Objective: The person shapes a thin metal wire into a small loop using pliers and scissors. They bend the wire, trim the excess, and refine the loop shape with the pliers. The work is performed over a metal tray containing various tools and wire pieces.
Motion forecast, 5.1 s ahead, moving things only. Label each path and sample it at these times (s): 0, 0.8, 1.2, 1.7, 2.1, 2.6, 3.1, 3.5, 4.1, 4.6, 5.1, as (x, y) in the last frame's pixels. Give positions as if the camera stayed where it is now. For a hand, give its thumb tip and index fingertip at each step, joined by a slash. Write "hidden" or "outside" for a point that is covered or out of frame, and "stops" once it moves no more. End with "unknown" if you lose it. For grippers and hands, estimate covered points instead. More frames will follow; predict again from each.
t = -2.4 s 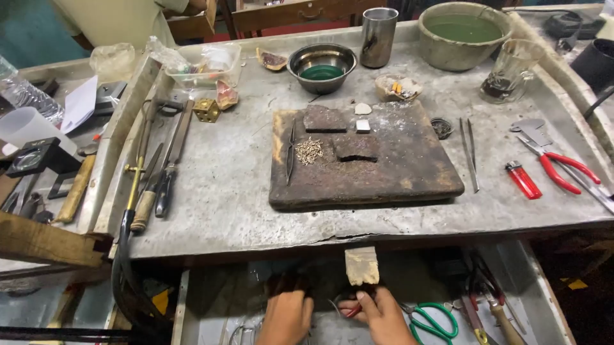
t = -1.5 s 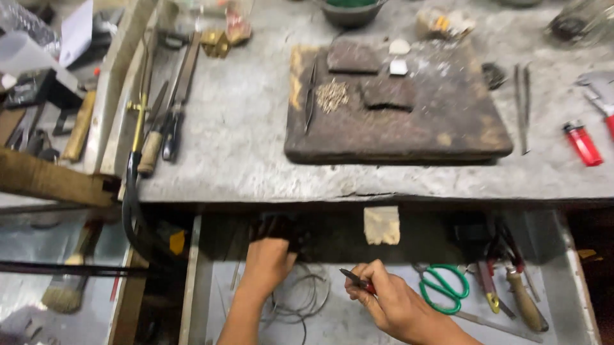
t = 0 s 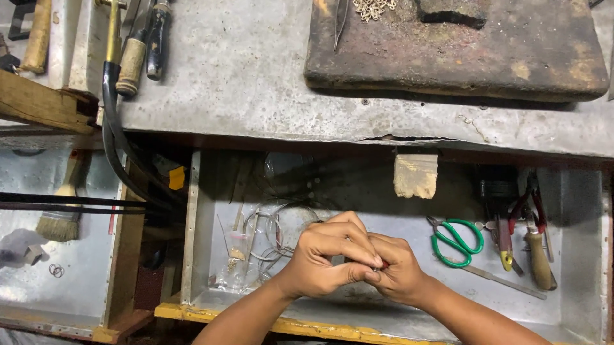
red-handled pliers with dark jaws: (380, 265) (387, 281) (382, 268) (422, 239) (427, 239) (457, 256) (447, 254) (482, 246) (482, 225) (446, 215) (499, 211)
bundle of thin curved wire strands: hidden hidden hidden hidden (325, 204) (400, 223) (385, 215) (385, 208) (382, 204) (379, 206) (392, 208)
left hand: (377, 274)/(376, 264) (388, 287)/(389, 274) (374, 275)/(374, 259) (304, 201)/(295, 211) (334, 201)/(332, 200) (400, 230)/(394, 221) (391, 228)/(384, 222) (383, 228)/(375, 203) (338, 204)/(343, 193) (335, 198)/(340, 193) (335, 196)/(336, 196)
right hand: (364, 272)/(370, 268) (361, 274)/(360, 268) (372, 265)/(379, 269) (405, 239)/(392, 234) (407, 235)/(396, 234) (409, 254)/(421, 245) (397, 242)/(416, 242) (430, 230)/(451, 236) (450, 224)/(447, 223) (435, 238)/(427, 227) (455, 231)/(465, 219)

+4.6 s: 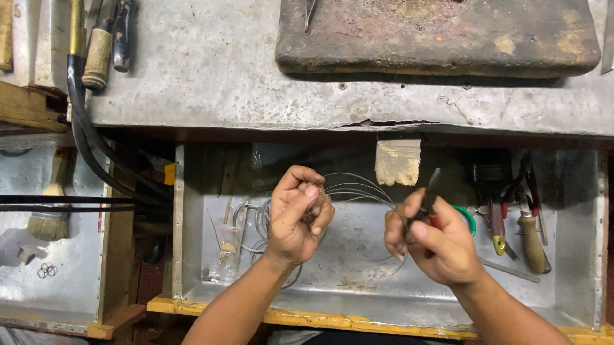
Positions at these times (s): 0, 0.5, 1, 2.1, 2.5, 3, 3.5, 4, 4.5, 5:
red-handled pliers with dark jaws: (428, 203) (481, 197) (490, 196) (453, 208) (448, 207) (453, 218) (430, 226) (442, 228) (380, 240) (380, 243)
bundle of thin curved wire strands: (360, 196) (372, 198) (361, 188) (373, 215) (375, 214) (382, 217) (380, 226) (379, 214) (329, 201) (324, 202)
left hand: (315, 190)/(320, 184) (312, 188)/(314, 188) (283, 176)/(289, 176) (353, 207)/(353, 206) (351, 208)/(353, 211) (372, 223)/(369, 216) (380, 225)/(380, 219) (363, 214)/(365, 209) (356, 238)/(357, 229) (360, 249)/(364, 237)
right hand: (416, 228)/(409, 216) (436, 220)/(448, 207) (437, 205)/(455, 201) (405, 226)/(418, 220) (400, 223)/(416, 215) (403, 225)/(422, 219) (387, 225)/(400, 224) (419, 222)/(418, 212) (377, 232)/(367, 220) (373, 235)/(367, 225)

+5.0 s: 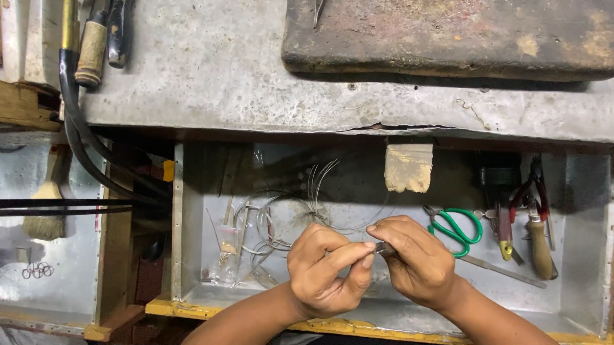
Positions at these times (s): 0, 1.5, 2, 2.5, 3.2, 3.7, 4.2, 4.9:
red-handled pliers with dark jaws: (386, 249) (387, 250) (387, 251) (388, 252) (400, 277) (403, 289) stops
bundle of thin curved wire strands: (328, 206) (329, 203) (330, 204) (331, 203) (341, 195) stops
left hand: (367, 258)/(371, 245) (371, 262)/(373, 250) (371, 262)/(375, 250) (374, 267)/(377, 250) (383, 287)/(393, 277) (387, 301)/(399, 293) (385, 304)/(396, 293) (384, 301)/(395, 288)
right hand: (379, 241)/(373, 230) (387, 239)/(376, 228) (385, 240)/(376, 229) (384, 243)/(378, 232) (389, 272)/(385, 273) (393, 282)/(384, 288) (390, 285)/(377, 280) (389, 281)/(376, 282)

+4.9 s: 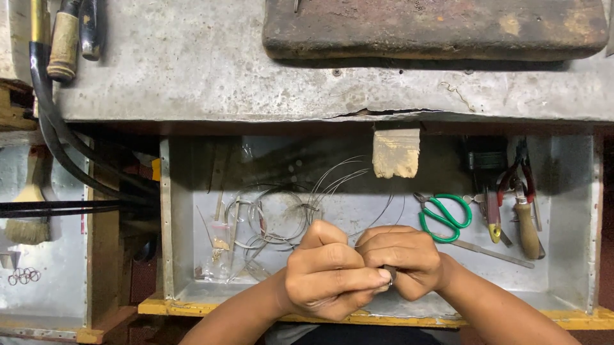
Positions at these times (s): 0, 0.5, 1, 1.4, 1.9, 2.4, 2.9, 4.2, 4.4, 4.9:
red-handled pliers with dark jaws: (390, 273) (388, 267) (387, 265) (390, 268) (389, 271) (390, 250) (387, 250) (392, 267) (392, 274) (392, 277)
left hand: (375, 288)/(384, 274) (373, 282)/(380, 269) (373, 278)/(378, 267) (376, 276)/(382, 269) (373, 283)/(382, 271) (375, 265)/(375, 252) (376, 266)/(376, 251) (381, 278)/(387, 271) (377, 284)/(389, 274) (379, 291)/(391, 275)
right hand: (379, 268)/(367, 270) (377, 259)/(361, 254) (375, 265)/(362, 251) (379, 257)/(372, 265) (381, 261)/(370, 271) (374, 248)/(370, 227) (372, 258)/(368, 227) (379, 276)/(369, 255) (380, 267)/(373, 271) (379, 269)/(372, 277)

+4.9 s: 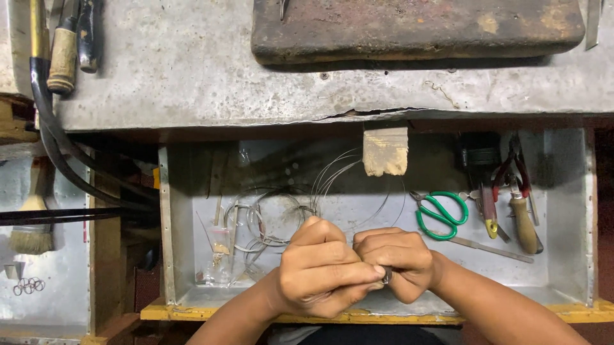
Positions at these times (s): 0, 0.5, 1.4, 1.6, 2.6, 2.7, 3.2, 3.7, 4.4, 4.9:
red-handled pliers with dark jaws: (386, 273) (383, 256) (377, 253) (375, 252) (381, 256) (381, 256) (382, 265) (381, 270) (378, 255) (376, 252)
bundle of thin curved wire strands: (328, 182) (323, 184) (314, 186) (314, 186) (312, 184) (314, 185) (320, 183) (320, 183) (316, 185) (311, 184)
left hand: (370, 285)/(383, 270) (375, 269)/(376, 261) (368, 264)/(368, 258) (365, 262)/(368, 256) (370, 269)/(372, 259) (371, 267)/(372, 259) (363, 271)/(374, 265) (362, 276)/(375, 270) (369, 265)/(370, 258) (367, 263)/(369, 256)
right hand: (373, 266)/(366, 274) (372, 263)/(362, 237) (363, 255)/(355, 238) (364, 255)/(355, 237) (369, 268)/(360, 247) (370, 268)/(360, 248) (365, 263)/(361, 268) (370, 264)/(363, 275) (362, 257)/(353, 241) (364, 257)/(353, 239)

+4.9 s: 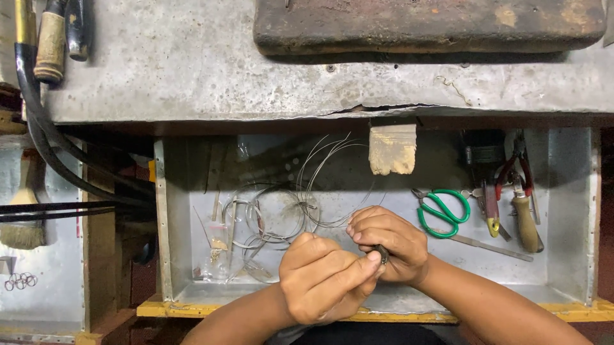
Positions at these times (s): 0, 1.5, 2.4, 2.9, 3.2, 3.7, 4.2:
red-handled pliers with dark jaws: (381, 253) (384, 252) (382, 251) (382, 251) (381, 252) (382, 257) (383, 270)
bundle of thin curved wire strands: (315, 182) (319, 182) (321, 181) (321, 182) (321, 182) (322, 181) (330, 185)
left hand: (373, 266)/(375, 259) (378, 267)/(378, 258) (374, 266)/(377, 256) (376, 264)/(377, 256) (374, 262)/(377, 259) (377, 266)/(377, 261) (364, 280)/(379, 271)
right hand: (368, 258)/(356, 239) (373, 266)/(361, 240) (370, 262)/(359, 239) (368, 262)/(358, 239) (370, 266)/(357, 240) (372, 261)/(363, 255) (368, 261)/(361, 269)

